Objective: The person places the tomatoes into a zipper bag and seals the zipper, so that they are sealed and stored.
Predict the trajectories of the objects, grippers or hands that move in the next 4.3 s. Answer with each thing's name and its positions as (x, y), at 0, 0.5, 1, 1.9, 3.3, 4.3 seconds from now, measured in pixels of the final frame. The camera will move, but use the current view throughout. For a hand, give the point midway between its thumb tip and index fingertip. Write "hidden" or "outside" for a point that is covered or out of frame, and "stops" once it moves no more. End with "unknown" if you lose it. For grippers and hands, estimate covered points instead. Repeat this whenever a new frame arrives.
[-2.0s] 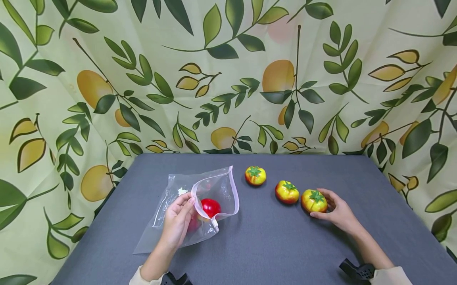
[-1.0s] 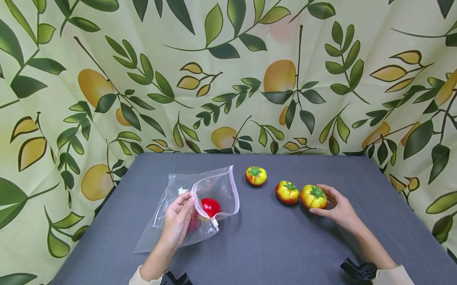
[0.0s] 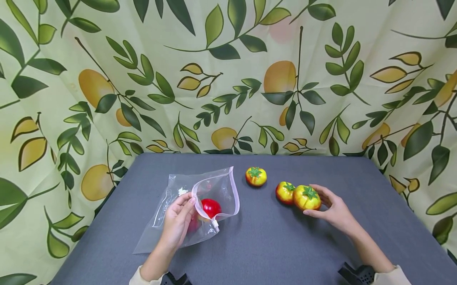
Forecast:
yellow-red tomato: (307, 199) (302, 201) (296, 202) (283, 210) (267, 217) (255, 207)
right hand: (311, 199) (306, 202) (300, 204) (288, 213) (270, 219) (259, 209)

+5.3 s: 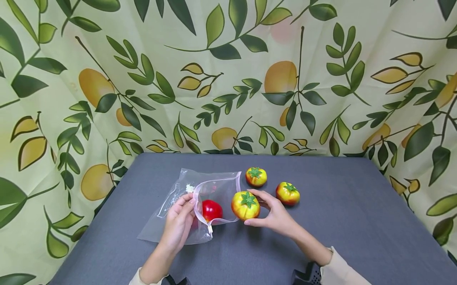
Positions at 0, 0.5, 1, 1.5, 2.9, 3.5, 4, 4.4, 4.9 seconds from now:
yellow-red tomato: (246, 206) (242, 205) (239, 203) (232, 201) (214, 195) (215, 205) stops
right hand: (248, 207) (244, 206) (241, 204) (239, 204) (226, 211) (223, 214) (236, 215) (244, 217) (252, 215)

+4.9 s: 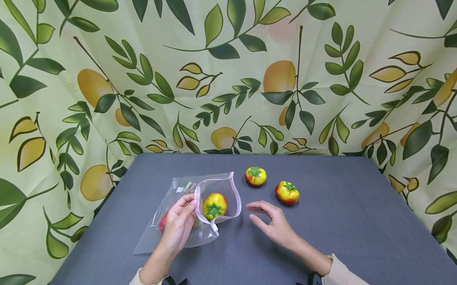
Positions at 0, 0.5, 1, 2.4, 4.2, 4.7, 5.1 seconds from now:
right hand: (251, 214) (263, 208) (272, 204) (293, 190) stops

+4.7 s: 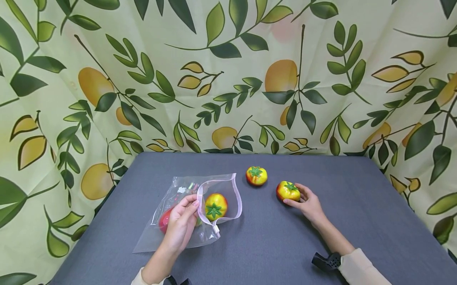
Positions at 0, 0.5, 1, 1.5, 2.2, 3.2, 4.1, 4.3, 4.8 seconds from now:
yellow-red tomato: (288, 192) (288, 192) (288, 193) (286, 194) (280, 197) (270, 202) (263, 202) (261, 202) (256, 202)
right hand: (294, 193) (294, 194) (293, 194) (291, 196) (285, 199) (274, 203) (267, 204) (265, 204) (260, 203)

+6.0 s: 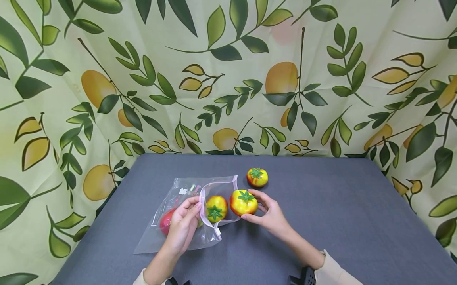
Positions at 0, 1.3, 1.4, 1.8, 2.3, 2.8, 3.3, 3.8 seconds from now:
yellow-red tomato: (243, 203) (230, 200) (228, 199) (218, 213) stops
right hand: (247, 204) (231, 204) (231, 204) (230, 210) (235, 211) (242, 207) (246, 204) (253, 198)

